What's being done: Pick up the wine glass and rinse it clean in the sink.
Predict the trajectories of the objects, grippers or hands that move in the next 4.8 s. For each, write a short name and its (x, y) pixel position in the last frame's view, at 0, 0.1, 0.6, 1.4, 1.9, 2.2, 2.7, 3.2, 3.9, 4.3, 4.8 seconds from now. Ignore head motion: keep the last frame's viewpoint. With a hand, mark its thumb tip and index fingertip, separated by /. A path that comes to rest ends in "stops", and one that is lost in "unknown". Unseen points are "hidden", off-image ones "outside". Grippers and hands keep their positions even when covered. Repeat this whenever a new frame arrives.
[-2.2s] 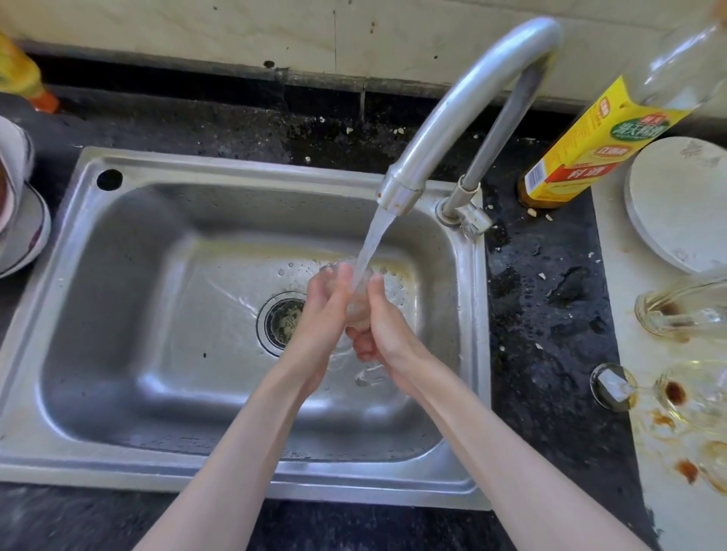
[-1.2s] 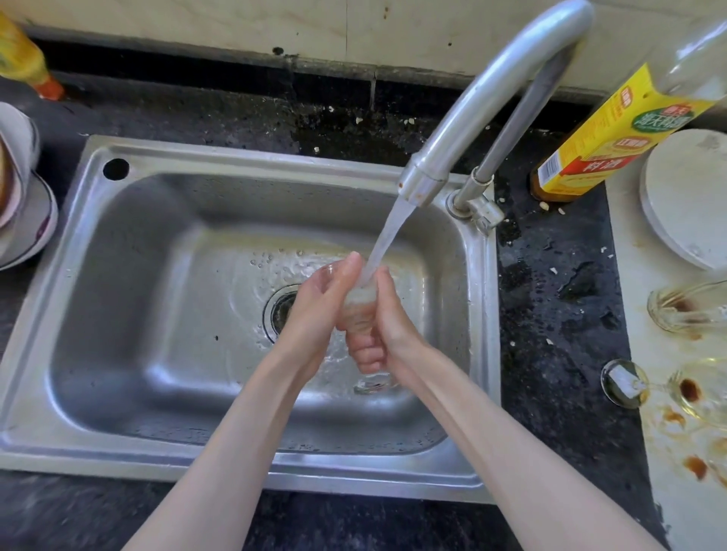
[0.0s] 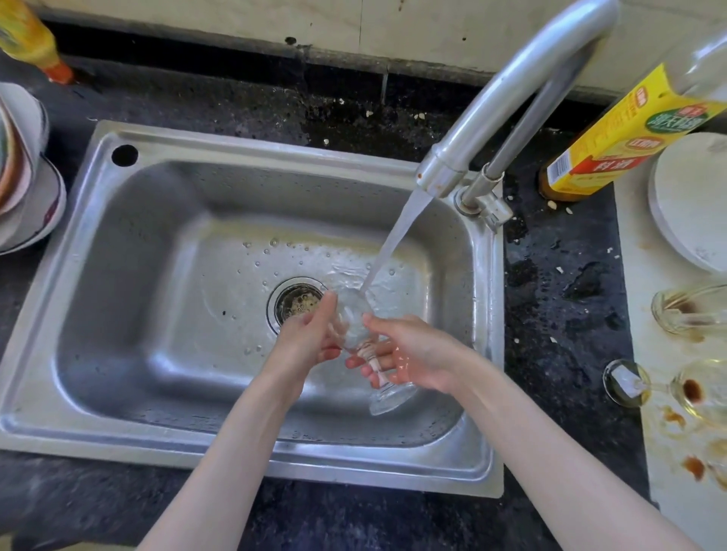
clear stemmed wine glass: (361, 339) (362, 342) (376, 295) (392, 309) (386, 305) (385, 313) (382, 307) (384, 301) (384, 312) (384, 331) (377, 310)
left hand: (336, 291)/(350, 321) (337, 297)/(346, 325) (358, 291)/(341, 258) (396, 333)/(405, 324) (381, 327)/(376, 319) (378, 335)/(387, 331) (378, 327)/(370, 317) (378, 317)/(369, 311) (388, 341)/(379, 337) (371, 357)/(382, 357) (382, 326)/(366, 326)
right hand: (356, 317)/(347, 346) (359, 320)/(350, 350) (392, 265)/(366, 271) (393, 257)/(368, 303) (384, 258)/(359, 299) (384, 265)/(358, 317) (375, 275)/(355, 291) (368, 284)/(364, 282) (374, 272)/(353, 300) (365, 277)/(347, 331) (370, 272)/(348, 296)

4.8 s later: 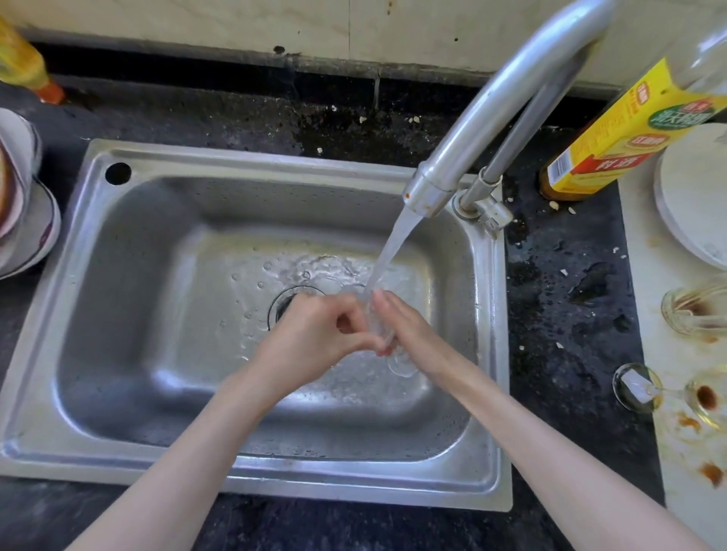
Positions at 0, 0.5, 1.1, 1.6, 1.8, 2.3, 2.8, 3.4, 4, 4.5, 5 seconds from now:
clear stemmed wine glass: (376, 323) (375, 316) (372, 318) (360, 322) (365, 320) (355, 293) (327, 294) (366, 300) (379, 294) (378, 290) (389, 268)
left hand: (381, 339)/(365, 340) (383, 341)/(361, 333) (374, 310)/(352, 318) (364, 270)/(356, 272) (378, 274)/(365, 273) (355, 243)/(365, 274) (307, 246)/(333, 279) (397, 324)/(371, 265) (410, 323)/(379, 265) (409, 318)/(374, 252) (420, 302)/(391, 234)
right hand: (367, 285)/(346, 309) (369, 289)/(349, 297) (387, 268)/(341, 323) (368, 285)/(335, 339) (383, 280)/(351, 346) (358, 296)/(360, 317) (347, 281)/(338, 287) (388, 324)/(381, 330) (481, 248)/(455, 241) (501, 231)/(478, 228) (546, 199)/(511, 197)

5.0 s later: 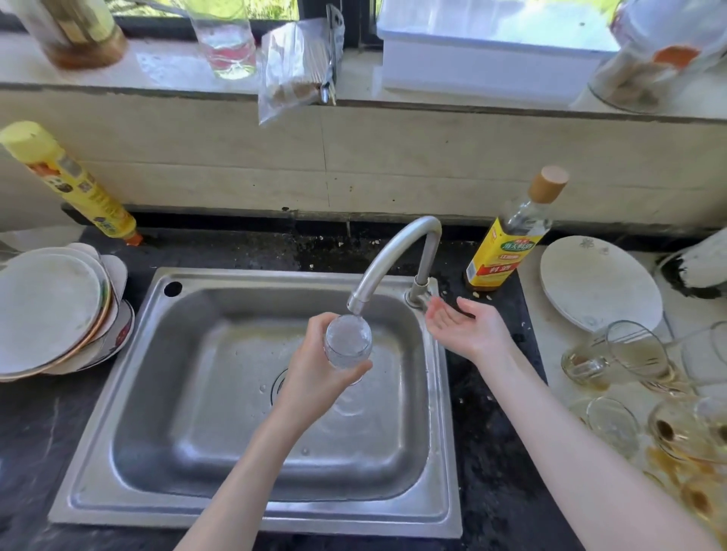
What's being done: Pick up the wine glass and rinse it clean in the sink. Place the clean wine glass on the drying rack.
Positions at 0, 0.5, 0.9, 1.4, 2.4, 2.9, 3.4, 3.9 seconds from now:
clear stemmed wine glass: (348, 343) (343, 352) (352, 357) (362, 372) outside hidden hidden hidden
left hand: (368, 363)/(347, 323) (369, 367)/(341, 329) (368, 379)/(335, 329) (368, 416)/(343, 369) outside unknown
right hand: (448, 295)/(430, 294) (368, 375)/(355, 395) (377, 348)/(370, 349) (373, 342)/(367, 344) outside unknown

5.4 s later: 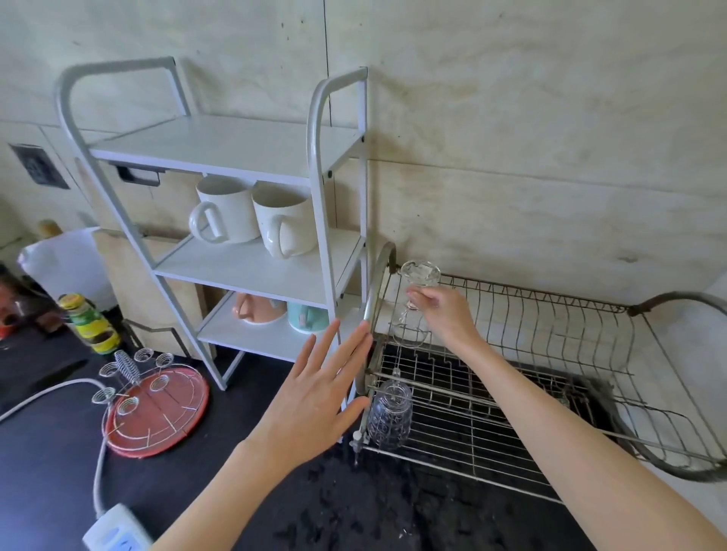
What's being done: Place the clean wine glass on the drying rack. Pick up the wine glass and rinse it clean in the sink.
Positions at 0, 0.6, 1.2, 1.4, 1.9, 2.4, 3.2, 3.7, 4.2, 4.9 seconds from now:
left hand: (368, 394)/(366, 337) (361, 419)/(355, 342) outside outside unknown
right hand: (407, 294)/(404, 292) (416, 337)/(433, 306) outside outside unknown

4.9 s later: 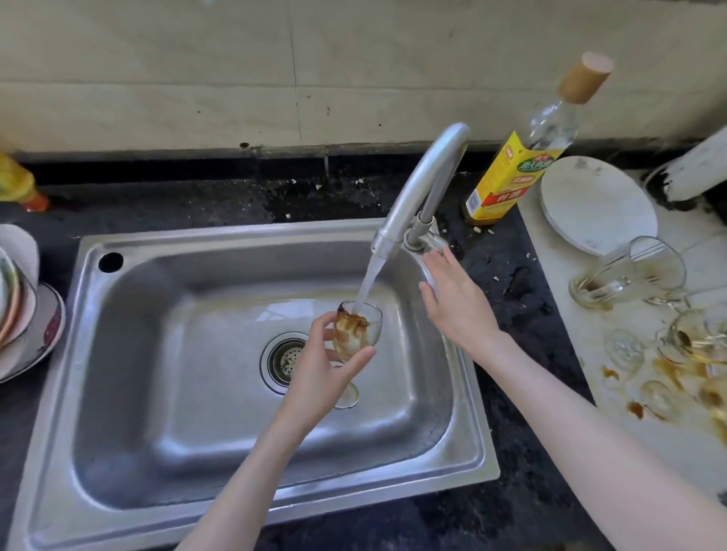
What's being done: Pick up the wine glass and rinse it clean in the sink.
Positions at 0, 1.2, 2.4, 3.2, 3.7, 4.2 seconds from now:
clear stemmed wine glass: (356, 336) (362, 341) (355, 336) (376, 324) (361, 331) (361, 331)
left hand: (374, 348)/(346, 313) (347, 314)/(350, 318) (353, 294)/(344, 297) (352, 321)/(355, 312) (350, 364)/(373, 342) (355, 358)/(370, 353)
right hand: (424, 279)/(426, 250) (376, 315)/(345, 342) (358, 321)/(346, 324) (396, 284)/(353, 319) (362, 289)/(340, 322) (361, 292)/(341, 333)

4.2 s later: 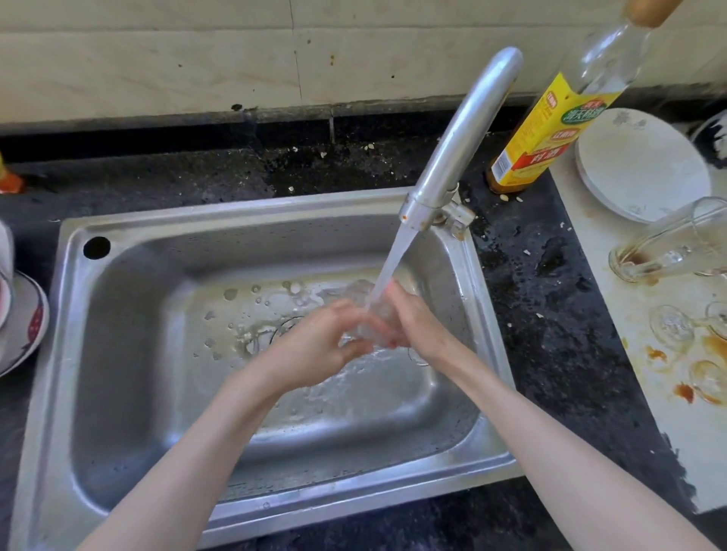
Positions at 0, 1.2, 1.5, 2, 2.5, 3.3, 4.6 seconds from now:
clear stemmed wine glass: (379, 317) (393, 331) (389, 339) (382, 341) (376, 339) (380, 331) (376, 326)
left hand: (375, 347)/(393, 342) (394, 362)/(404, 355) (389, 359)/(394, 350) (372, 374)/(384, 369) (372, 369)/(371, 362) (372, 345)/(373, 345) (402, 305)/(377, 265)
right hand: (379, 273)/(359, 320) (394, 292)/(370, 346) (379, 300)/(363, 338) (392, 293)/(349, 325) (386, 298)/(350, 335) (391, 284)/(367, 342) (399, 287)/(337, 322)

